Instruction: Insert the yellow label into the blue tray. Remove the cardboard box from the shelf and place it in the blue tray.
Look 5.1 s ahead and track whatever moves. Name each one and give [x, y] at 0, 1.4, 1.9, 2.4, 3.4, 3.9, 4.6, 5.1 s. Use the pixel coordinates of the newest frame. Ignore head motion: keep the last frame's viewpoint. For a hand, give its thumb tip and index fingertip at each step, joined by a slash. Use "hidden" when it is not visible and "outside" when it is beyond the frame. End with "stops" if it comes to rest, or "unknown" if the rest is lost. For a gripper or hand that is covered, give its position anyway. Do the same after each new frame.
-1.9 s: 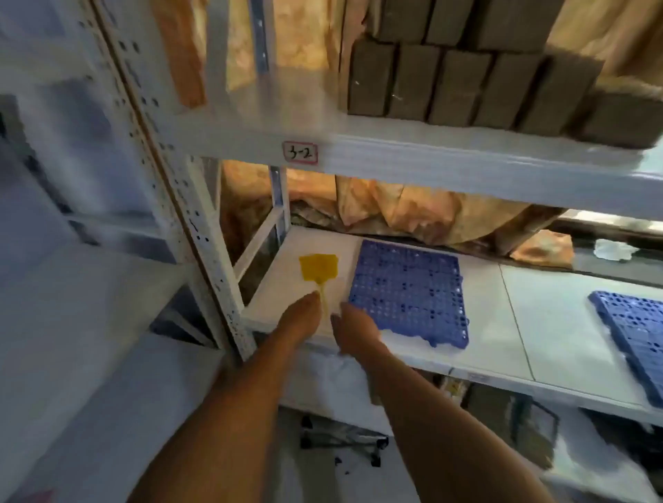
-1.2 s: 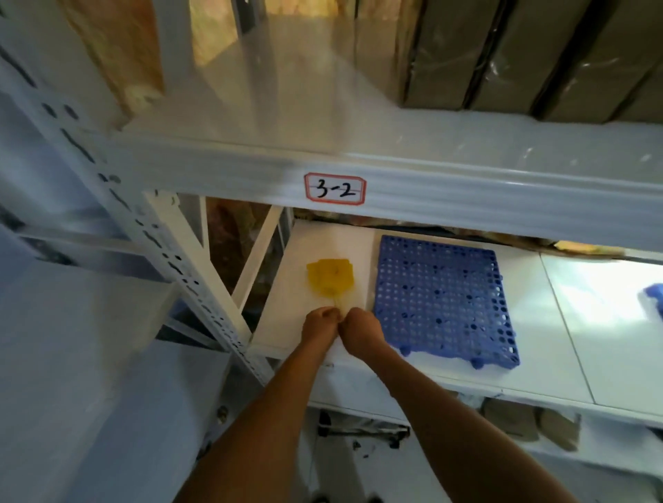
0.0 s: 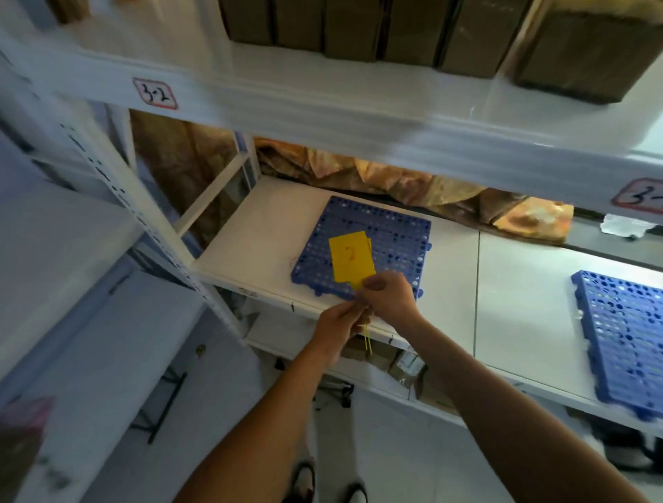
yellow label tag: [351, 257] outside [631, 384] [642, 383] stops
yellow label tag: [353, 258] [602, 356] [579, 338] [484, 303] [316, 266] [317, 273] stops
left hand: [362, 305]/[369, 310] [624, 418]/[627, 412] [600, 395]/[603, 391] [536, 346]/[545, 355] [323, 313]/[322, 320] [306, 228]/[300, 214] outside/[271, 85] outside
right hand: [359, 295]/[363, 290] outside outside [518, 334]/[516, 334] [351, 277]/[351, 282] [382, 233]/[397, 241] [380, 112]/[371, 168] outside

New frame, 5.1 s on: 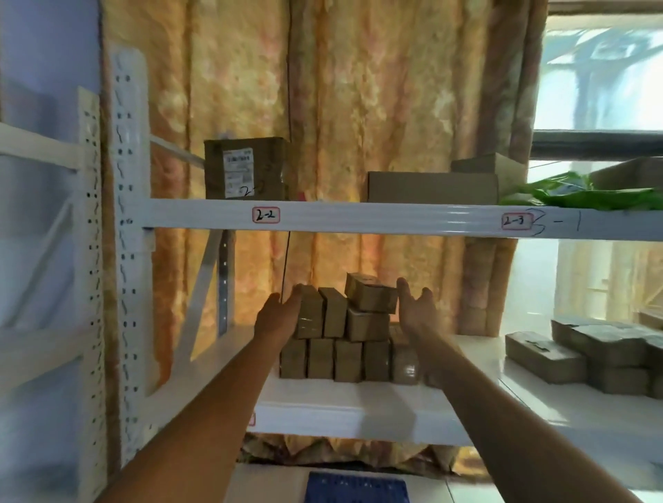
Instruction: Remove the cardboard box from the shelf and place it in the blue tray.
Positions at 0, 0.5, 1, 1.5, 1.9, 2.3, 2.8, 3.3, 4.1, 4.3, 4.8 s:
small cardboard box: [309, 312] [312, 309] [313, 279] [294, 264] [318, 283] [327, 437] outside [322, 500] [317, 478] [318, 483] [313, 486]
small cardboard box: [371, 294] [359, 289] [362, 277] [368, 266] [373, 281] [400, 442] outside [355, 500] [347, 480] [339, 484] [335, 487]
left hand: [298, 281]/[284, 296] [307, 289]/[307, 311] [302, 273]/[301, 269] [309, 276]/[289, 262] [340, 307]/[304, 272] [320, 490]/[306, 445] outside outside/[308, 498] [323, 500]/[312, 477] outside/[312, 482] outside/[305, 479]
right hand: [402, 278]/[422, 290] [362, 275]/[371, 293] [363, 282]/[382, 278] [370, 276]/[391, 269] [373, 308]/[397, 286] outside/[427, 456] outside outside [340, 502]/[355, 483] [339, 494]/[345, 484] [344, 493]/[345, 481]

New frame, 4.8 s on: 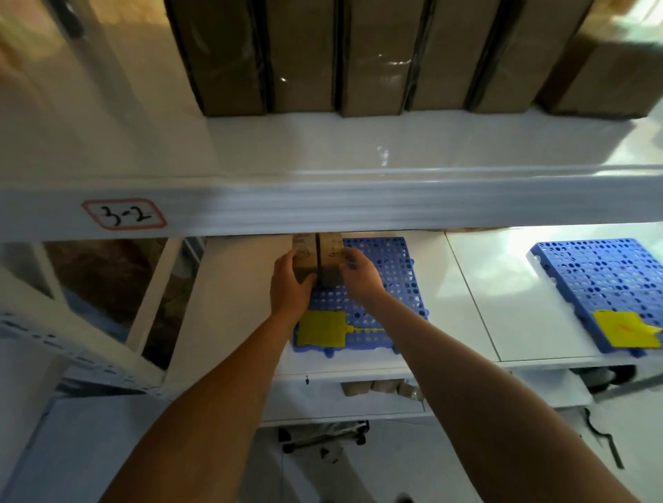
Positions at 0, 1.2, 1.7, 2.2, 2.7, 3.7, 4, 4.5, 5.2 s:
small cardboard box: [220, 57] [220, 57] [222, 4] outside hidden [392, 334] [388, 287] [366, 254] [364, 261]
small cardboard box: outside outside outside hidden outside [434, 338] [419, 284] [391, 252] [388, 260]
left hand: [314, 276]/[295, 253] [130, 156]/[178, 110] [256, 37]/outside outside unknown
right hand: [343, 263]/[342, 250] [350, 143]/[343, 142] outside unknown

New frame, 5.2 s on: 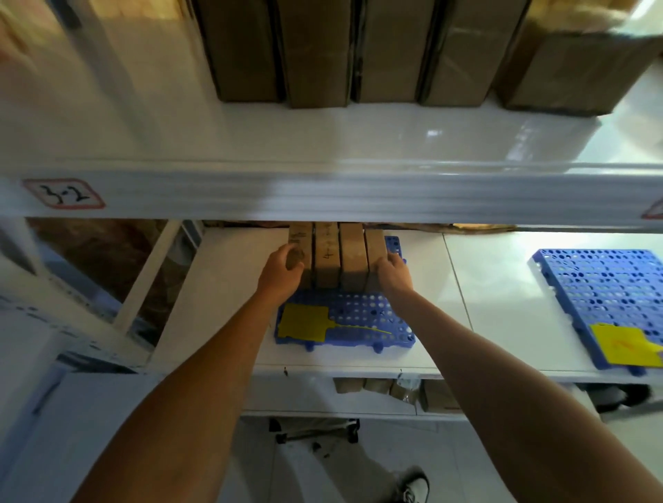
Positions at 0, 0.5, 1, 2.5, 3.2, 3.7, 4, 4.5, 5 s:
small cardboard box: [240, 50] [240, 50] [240, 50] outside hidden outside [419, 467] [373, 261] [272, 248]
small cardboard box: outside outside outside outside hidden outside [492, 499] [446, 266] [399, 256]
left hand: [301, 262]/[295, 245] [299, 241]/[295, 227] [317, 306]/[301, 252] outside unknown
right hand: [382, 266]/[375, 261] [412, 257]/[414, 251] [501, 319]/[475, 290] outside unknown

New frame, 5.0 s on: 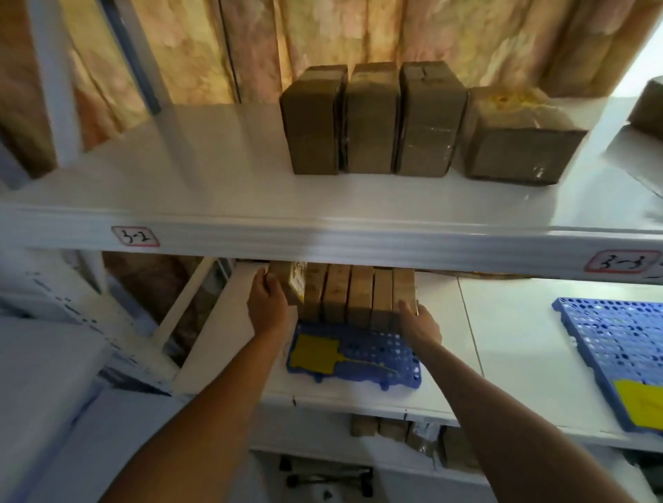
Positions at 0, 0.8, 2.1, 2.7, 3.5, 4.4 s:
small cardboard box: [288, 282] [302, 275] stops
small cardboard box: [404, 296] [401, 317] stops
small cardboard box: [314, 121] [314, 121] [314, 121] [337, 64] [314, 429] [353, 297]
small cardboard box: [372, 119] [372, 119] [372, 119] [426, 76] [487, 383] [386, 294]
left hand: [267, 274]/[262, 267] [295, 269]/[282, 257] [274, 105]/[261, 101] [337, 141]/[310, 76] outside/[283, 394] [369, 337]/[350, 303]
right hand: [401, 300]/[408, 310] [423, 303]/[439, 305] [385, 104]/[394, 130] [397, 100]/[431, 103] outside/[517, 437] [347, 318]/[396, 286]

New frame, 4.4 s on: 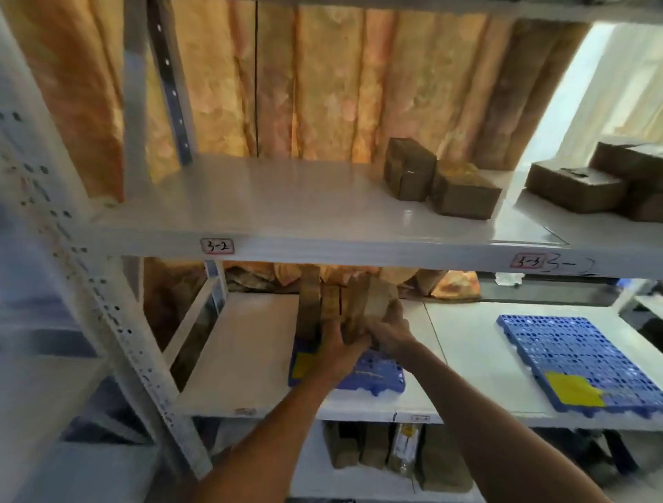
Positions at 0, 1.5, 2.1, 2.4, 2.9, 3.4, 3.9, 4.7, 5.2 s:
small cardboard box: [355, 306] [331, 299] stops
small cardboard box: [379, 304] [353, 301] [355, 296] stops
small cardboard box: [409, 169] [409, 169] [409, 169] [409, 169] [409, 169] [410, 170] [424, 154] [414, 288] [408, 379]
small cardboard box: [465, 191] [465, 191] [465, 191] [465, 191] [465, 191] [459, 186] [475, 145] [457, 291] [446, 377]
left hand: [371, 335]/[353, 311] [329, 312]/[310, 282] [320, 301]/[309, 283] [338, 319]/[327, 299] [448, 255]/[414, 226] [426, 139]/[390, 150] [445, 151]/[421, 131] unknown
right hand: [355, 320]/[386, 299] [366, 293]/[361, 297] [376, 290]/[382, 283] [413, 303]/[417, 299] [491, 246]/[487, 229] [480, 166]/[484, 191] [500, 142]/[504, 136] unknown

